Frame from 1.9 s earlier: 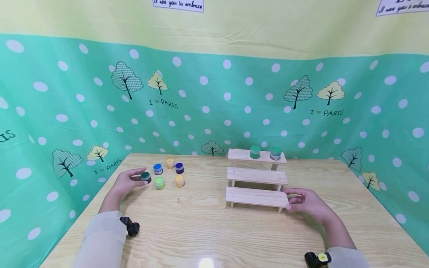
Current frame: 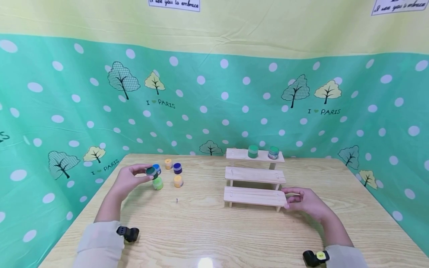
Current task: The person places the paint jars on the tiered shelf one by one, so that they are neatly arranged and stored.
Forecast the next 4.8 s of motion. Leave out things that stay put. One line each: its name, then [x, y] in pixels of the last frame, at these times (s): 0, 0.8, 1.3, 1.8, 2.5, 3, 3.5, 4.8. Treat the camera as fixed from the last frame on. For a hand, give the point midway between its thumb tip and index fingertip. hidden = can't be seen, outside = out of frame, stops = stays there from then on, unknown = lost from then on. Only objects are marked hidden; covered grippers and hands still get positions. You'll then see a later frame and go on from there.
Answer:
dark green paint jar: [152, 173] [165, 171] [178, 170] [187, 169] [202, 166] [210, 162] [217, 157] [234, 150]
left hand: [148, 172] [163, 170] [175, 170] [184, 168] [200, 166] [209, 162] [216, 158] [233, 148]

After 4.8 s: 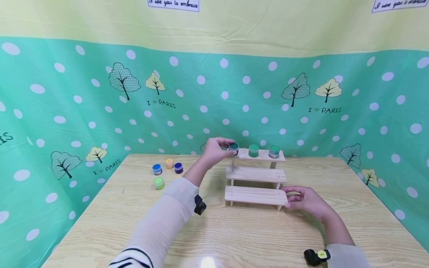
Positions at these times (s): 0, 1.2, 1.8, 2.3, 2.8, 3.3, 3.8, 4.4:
left hand: [233, 148] [234, 149] [228, 151] [221, 153] [210, 155] [198, 158] [183, 163] [166, 169]

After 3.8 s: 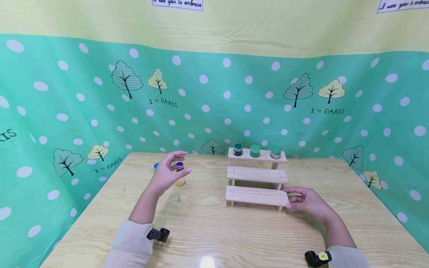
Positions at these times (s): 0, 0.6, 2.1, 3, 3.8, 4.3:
left hand: [185, 162] [167, 168] [157, 179] stops

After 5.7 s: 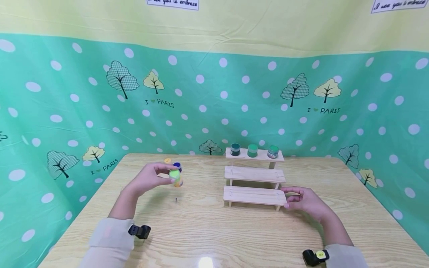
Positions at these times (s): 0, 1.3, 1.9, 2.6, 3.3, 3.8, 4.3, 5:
lime green paint jar: [175, 176] [202, 170] [219, 172] [237, 176] [254, 177] [263, 176] [271, 175] [274, 173]
left hand: [173, 177] [201, 171] [217, 172] [237, 177] [255, 178] [265, 178] [272, 175] [275, 172]

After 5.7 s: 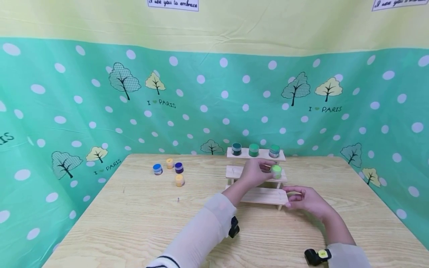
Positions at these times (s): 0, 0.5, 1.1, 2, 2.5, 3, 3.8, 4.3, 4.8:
left hand: [274, 171] [264, 170] [252, 173] [235, 176] [225, 177] [213, 179] [190, 178] [179, 178] [173, 178]

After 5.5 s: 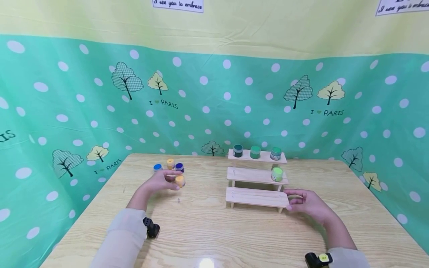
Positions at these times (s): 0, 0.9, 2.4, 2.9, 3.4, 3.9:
orange-yellow paint jar: [180, 181] [182, 181] [200, 176] [208, 175] [218, 174] [227, 174]
left hand: [177, 181] [180, 181] [198, 176] [207, 176] [217, 175] [227, 174]

